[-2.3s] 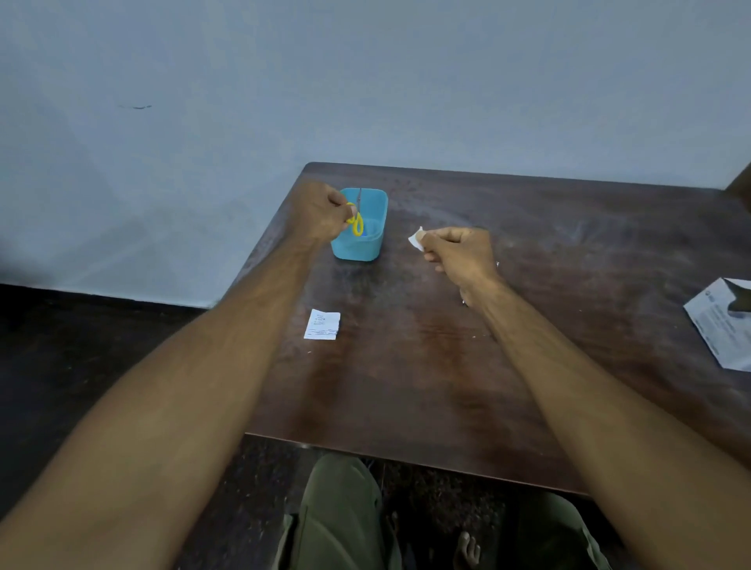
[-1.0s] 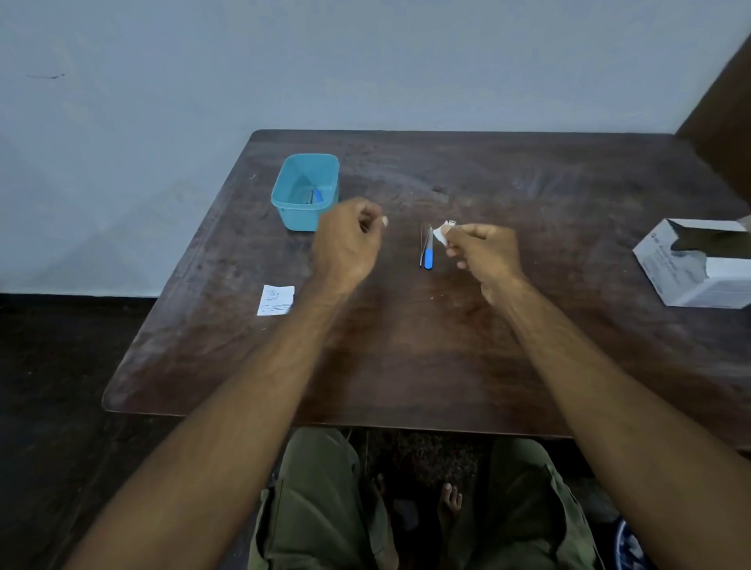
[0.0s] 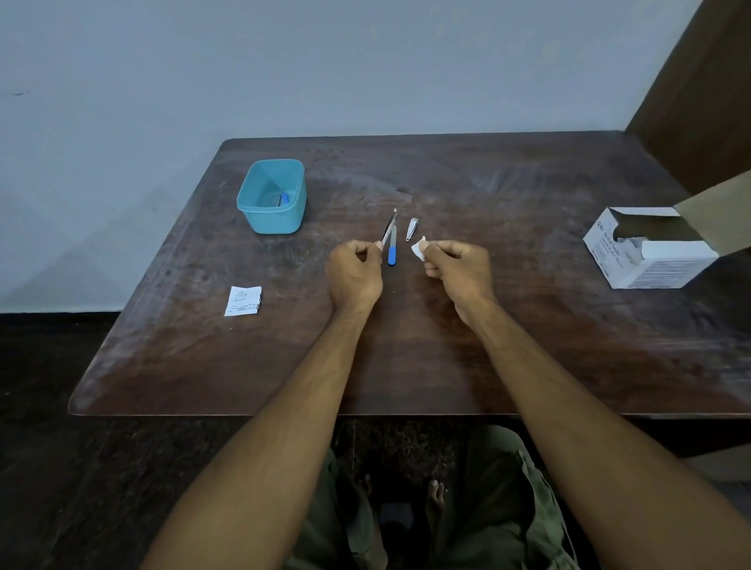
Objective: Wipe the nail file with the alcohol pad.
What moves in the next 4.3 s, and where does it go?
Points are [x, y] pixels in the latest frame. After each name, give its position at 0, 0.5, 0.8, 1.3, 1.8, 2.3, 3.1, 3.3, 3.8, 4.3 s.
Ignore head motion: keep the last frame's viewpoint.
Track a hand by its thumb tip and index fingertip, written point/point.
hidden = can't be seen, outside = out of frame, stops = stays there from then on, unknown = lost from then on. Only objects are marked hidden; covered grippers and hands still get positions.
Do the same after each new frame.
white alcohol pad: [419, 248] [391, 259] [393, 258] [387, 240] [380, 252] [382, 255] [393, 226] [388, 256] [391, 249] [399, 243]
slim metal tweezers: [388, 229] [391, 242] [390, 246] [388, 251] [385, 248] [387, 243] [392, 249] [397, 240] [398, 241] [399, 246]
left hand: [376, 239]/[381, 249] [383, 271]/[389, 276] [380, 271]/[385, 273] [382, 273]/[387, 274] [379, 273]/[385, 273] [383, 272]/[387, 272] [385, 272]/[389, 273] [385, 273]/[390, 274] [387, 273]/[391, 274] [393, 273]/[393, 272]
right hand: [423, 245]/[421, 248] [393, 253]/[389, 254] [399, 250]/[395, 250] [386, 234]/[387, 241] [378, 247]/[381, 259] [381, 249]/[383, 262] [390, 224]/[392, 236] [384, 250]/[387, 261] [390, 242]/[391, 253] [397, 236]/[397, 244]

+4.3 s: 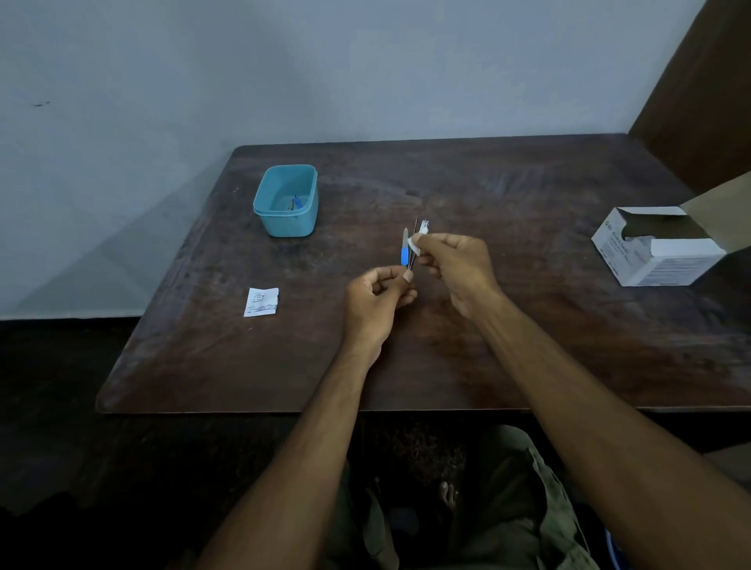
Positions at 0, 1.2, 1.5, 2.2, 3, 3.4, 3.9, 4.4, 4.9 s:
white alcohol pad: [414, 243] [421, 249] [428, 235] [418, 252] [417, 241] [409, 253] [412, 254] [413, 258] [426, 260]
right hand: [411, 237]/[412, 244] [421, 248]/[417, 257] [427, 237]/[424, 244] [419, 245]/[412, 252] [415, 237]/[416, 235] [412, 242]/[413, 244] [416, 246]/[412, 250] [414, 251]/[411, 255] [429, 256]/[426, 259]

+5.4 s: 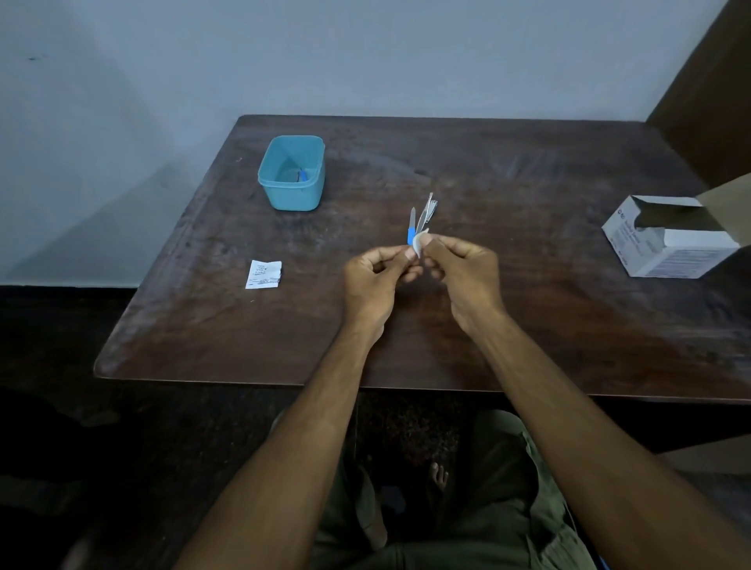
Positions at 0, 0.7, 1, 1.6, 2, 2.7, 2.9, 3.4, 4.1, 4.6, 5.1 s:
white alcohol pad: [420, 242] [421, 243] [414, 252] [416, 260] [418, 260] [440, 245] [431, 238] [443, 242] [434, 246] [434, 248] [434, 241]
slim metal tweezers: [424, 220] [423, 222] [417, 229] [413, 216] [415, 218] [411, 236] [423, 239] [427, 238] [430, 243] [429, 241] [425, 236]
left hand: [411, 254]/[415, 251] [400, 230]/[413, 242] [420, 221]/[418, 226] [417, 211]/[417, 214] [418, 215]/[419, 219] [415, 245]/[418, 250] [425, 258]/[425, 254] [424, 262]/[422, 255] [426, 268]/[426, 262] [423, 271]/[424, 257] [419, 265]/[416, 252]
right hand: [422, 237]/[418, 238] [420, 237]/[419, 241] [414, 243]/[411, 248] [418, 249]/[416, 254] [419, 251]/[417, 257] [447, 240]/[442, 239] [439, 232]/[431, 232] [449, 237]/[441, 248] [435, 243]/[427, 252] [436, 247]/[429, 249] [439, 237]/[431, 238]

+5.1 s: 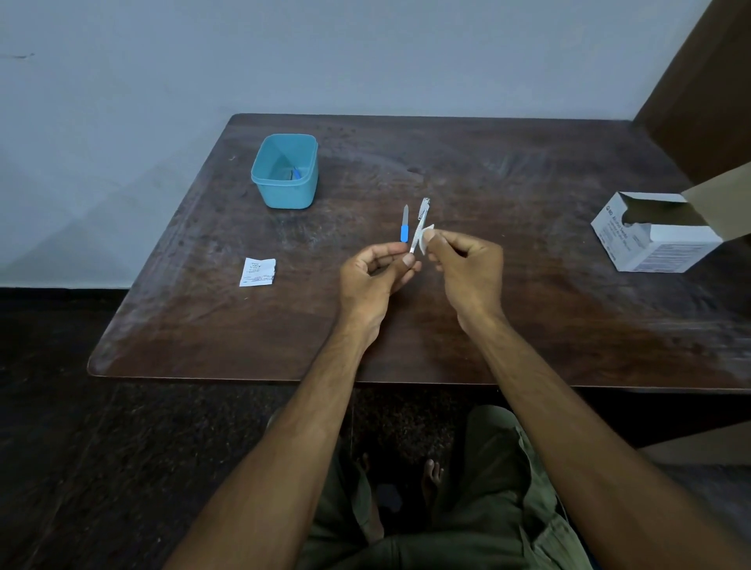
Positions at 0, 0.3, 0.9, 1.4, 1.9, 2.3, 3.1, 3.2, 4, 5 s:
white alcohol pad: [426, 237] [418, 239] [412, 242] [416, 235] [412, 223] [411, 236] [431, 232] [432, 243] [428, 253] [389, 224]
slim metal tweezers: [418, 233] [417, 232] [414, 232] [417, 235] [401, 222] [403, 221] [428, 237] [427, 238] [426, 237] [297, 161]
left hand: [412, 261]/[408, 249] [413, 258]/[408, 249] [417, 262]/[407, 250] [416, 260]/[417, 253] [407, 257]/[413, 261] [409, 257]/[415, 260] [426, 274]/[429, 275] [426, 274]/[431, 274] [424, 271]/[429, 274] [296, 181]/[292, 198]
right hand: [431, 233]/[423, 234] [421, 234]/[416, 234] [415, 235]/[409, 242] [421, 229]/[414, 237] [412, 223]/[406, 222] [413, 233]/[406, 234] [433, 230]/[428, 235] [432, 240]/[429, 246] [431, 244]/[424, 253] [392, 221]/[386, 224]

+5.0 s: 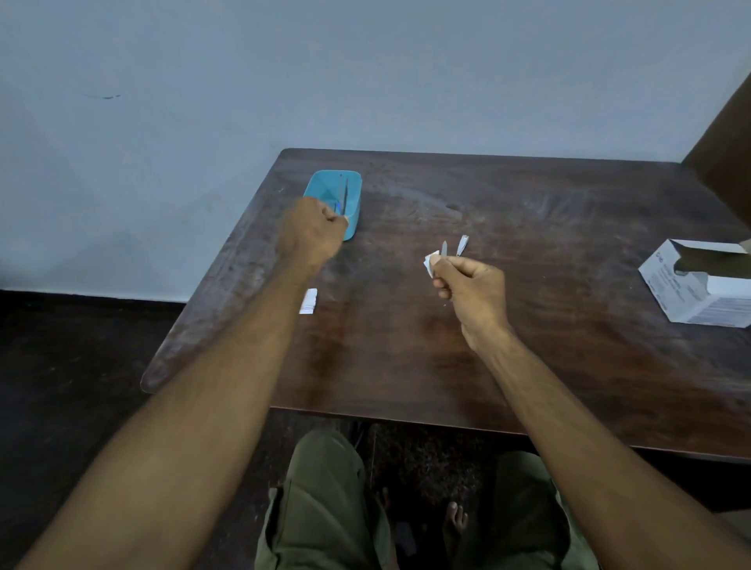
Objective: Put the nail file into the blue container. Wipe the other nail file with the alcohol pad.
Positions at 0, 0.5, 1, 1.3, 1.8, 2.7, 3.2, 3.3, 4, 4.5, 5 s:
white alcohol pad: [431, 262] [425, 254] [430, 259] [438, 261] [468, 260] [481, 276] [465, 277] [466, 277] [463, 262] [457, 279] [465, 248]
blue-handled nail file: [444, 249] [444, 249] [444, 249] [444, 249] [444, 249] [444, 257] [457, 266] stops
left hand: [342, 217]/[337, 232] [331, 202]/[310, 182] [334, 206]/[315, 193] [341, 208]/[316, 192] [432, 235]/[415, 248] [441, 280]/[438, 281] [451, 296]/[451, 295] [449, 296]/[448, 294] stops
right hand: [433, 260]/[427, 262] [428, 254]/[423, 255] [432, 255]/[427, 259] [440, 255]/[436, 258] [468, 254]/[466, 257] [484, 276]/[478, 276] [466, 271]/[460, 279] [467, 271]/[461, 280] [465, 257]/[457, 266] [458, 276]/[454, 275] [463, 243]/[461, 248]

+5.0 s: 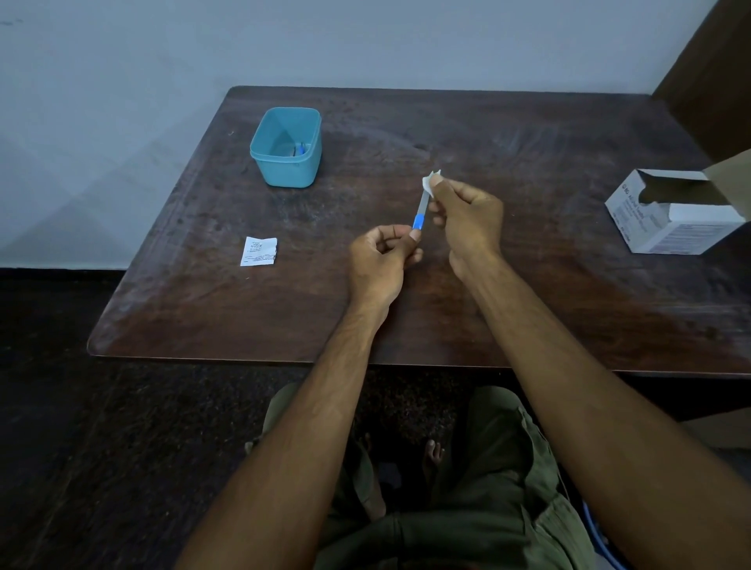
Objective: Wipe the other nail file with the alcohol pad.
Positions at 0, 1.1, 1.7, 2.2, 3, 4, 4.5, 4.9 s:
white alcohol pad: [431, 183] [429, 179] [418, 205] [415, 215] [416, 221] [416, 197] [423, 185] [426, 182]
left hand: [415, 233]/[412, 232] [409, 232]/[411, 231] [408, 231]/[408, 229] [408, 231]/[408, 227] [410, 239]/[409, 226] [413, 238]/[384, 222] stops
right hand: [429, 178]/[427, 184] [430, 184]/[433, 183] [419, 207]/[420, 206] [414, 217]/[416, 219] [413, 220]/[417, 220] [413, 188]/[419, 192] [418, 178]/[422, 184] [422, 176]/[425, 186]

